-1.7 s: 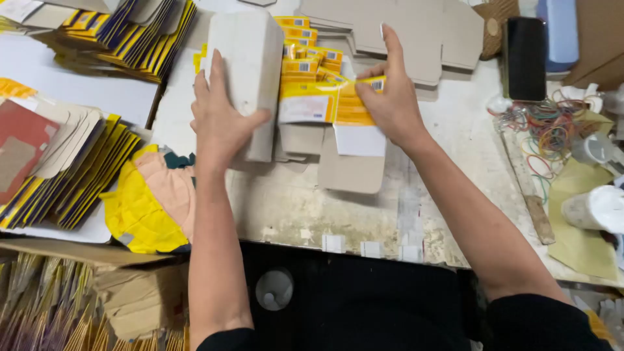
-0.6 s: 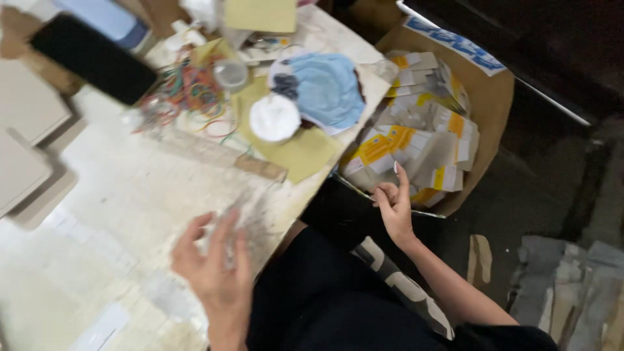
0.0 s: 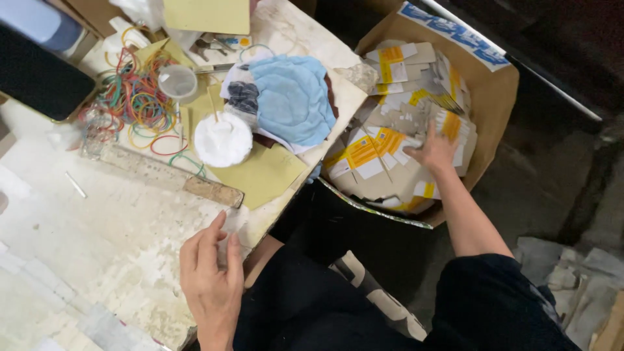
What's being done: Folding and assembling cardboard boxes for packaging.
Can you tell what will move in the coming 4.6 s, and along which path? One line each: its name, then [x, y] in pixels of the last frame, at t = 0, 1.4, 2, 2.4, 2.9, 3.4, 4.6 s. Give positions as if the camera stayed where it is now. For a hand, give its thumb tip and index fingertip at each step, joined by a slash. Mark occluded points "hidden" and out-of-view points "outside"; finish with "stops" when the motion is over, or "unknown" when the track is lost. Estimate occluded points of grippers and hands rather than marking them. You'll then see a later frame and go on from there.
stack of flat yellow cartons: [447, 141] [441, 142] outside outside outside outside outside
stack of flat yellow cartons: hidden hidden hidden hidden hidden [381, 221] [464, 141]
left hand: [233, 239]/[220, 216] [225, 264]/[202, 234] outside outside outside [140, 311]/[117, 292] [242, 244]/[236, 233]
right hand: [404, 151]/[435, 114] [472, 176]/[476, 159] [247, 281]/[252, 169] [132, 289]/[117, 173] outside [182, 241]/[147, 177] [423, 170]/[450, 131]

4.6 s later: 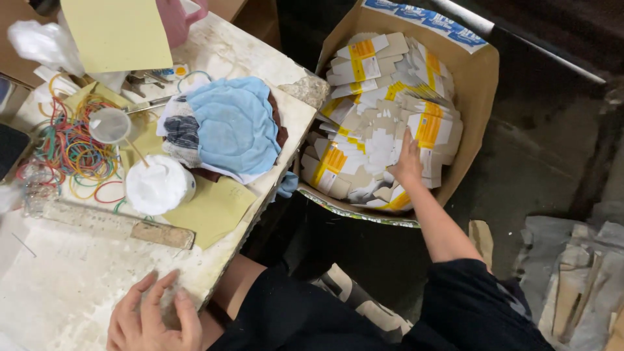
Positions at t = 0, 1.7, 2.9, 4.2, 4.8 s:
stack of flat yellow cartons: [424, 137] [180, 295] outside outside outside
left hand: [176, 290]/[168, 280] outside outside outside outside
right hand: [390, 169]/[410, 127] outside/[389, 249] [144, 258]/[126, 221] [101, 300]/[62, 253] outside/[39, 322]

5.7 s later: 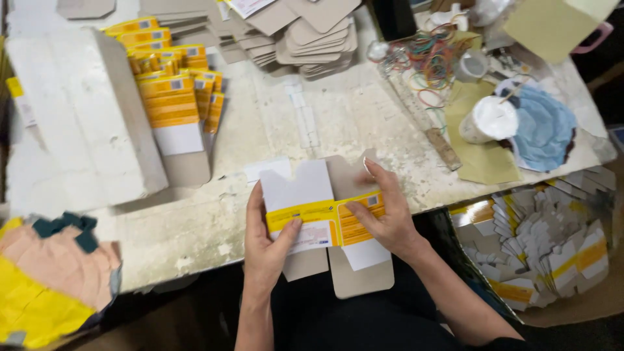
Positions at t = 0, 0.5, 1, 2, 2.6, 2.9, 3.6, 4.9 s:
yellow and white carton: [327, 224] [328, 216] [327, 216] [340, 223] [328, 224] [333, 230] [304, 231] [184, 129]
yellow and white carton: [285, 8] [285, 8] [285, 8] [285, 8] [285, 8] [285, 8] [285, 8] [269, 4]
left hand: [298, 221]/[266, 183] [300, 210]/[280, 177] [322, 224]/[291, 189] [329, 227]/[293, 207] [286, 219]/[290, 214] [291, 219]/[296, 211] [264, 214]/[260, 203] [156, 157]/[64, 121]
right hand: [351, 205]/[370, 161] [442, 158]/[434, 139] [437, 146]/[435, 129] [328, 199]/[297, 188] [339, 199]/[359, 154] [360, 206]/[360, 175] [322, 193]/[316, 138] [266, 44]/[245, 1]

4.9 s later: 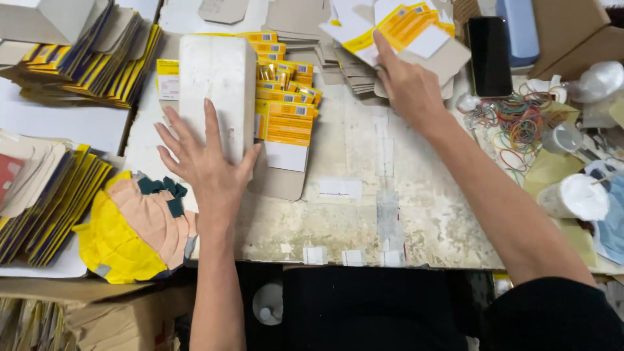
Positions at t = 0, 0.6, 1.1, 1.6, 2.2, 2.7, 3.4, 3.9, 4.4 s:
yellow and white carton: [402, 41] [380, 252] [406, 255] [392, 251] [408, 239] [405, 244] [398, 244] [404, 247] [397, 248]
left hand: [258, 149]/[207, 103] [354, 226]/[359, 189] [383, 227]/[388, 226] [369, 231]/[364, 210] [377, 227]/[357, 188] [386, 250]/[371, 213] [388, 253]/[369, 214] [391, 252]/[364, 227] [368, 234]/[368, 229]
right hand: [381, 73]/[379, 34] [396, 215]/[405, 172] [447, 201]/[469, 170] [417, 229]/[452, 190] [476, 224]/[498, 186] [614, 212]/[586, 191] [462, 215]/[442, 200] [395, 220]/[374, 207] [405, 231]/[436, 197]

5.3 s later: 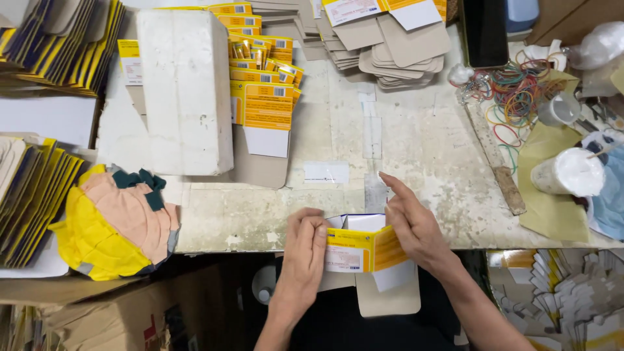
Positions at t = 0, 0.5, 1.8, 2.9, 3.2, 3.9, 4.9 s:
yellow and white carton: [363, 253] [319, 167] [250, 116] stops
yellow and white carton: [384, 14] [384, 14] [354, 144] [361, 228] [362, 224] [361, 226] [364, 235]
left hand: [325, 230]/[328, 228] [252, 148]/[189, 108] [307, 176]/[262, 132] [331, 217]/[310, 175] [329, 212]/[314, 178] [354, 232]/[332, 198] [354, 236]/[329, 222]
right hand: [391, 212]/[387, 178] [348, 125]/[365, 62] [393, 171]/[441, 98] [388, 206]/[430, 154] [383, 203]/[418, 151] [415, 183]/[396, 176] [355, 209]/[331, 192]

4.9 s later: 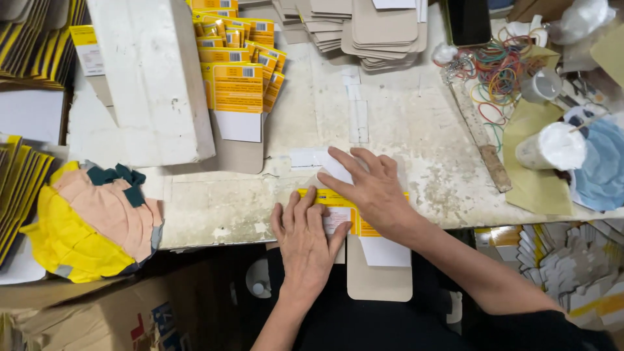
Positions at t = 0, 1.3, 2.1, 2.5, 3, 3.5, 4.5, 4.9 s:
white rectangular block: [151, 76] [151, 76] [145, 65] [153, 77] stops
yellow and white carton: [359, 222] [359, 245] [252, 98] [229, 90] stops
yellow and white carton: [361, 6] [361, 6] [361, 6] [361, 6] [374, 43] [359, 183] [355, 200] [367, 192]
left hand: [348, 224]/[322, 210] [316, 216]/[326, 218] [175, 120]/[110, 64] [209, 119]/[146, 70] [246, 146]/[189, 116] [322, 164]/[323, 149] [313, 205]/[280, 166] [329, 180]/[310, 139]
right hand: [349, 196]/[323, 179] [384, 201]/[389, 178] [270, 58]/outside [258, 30]/outside [404, 72]/[452, 3] [422, 202]/[444, 154] [370, 178]/[405, 112] [597, 170]/[575, 152]

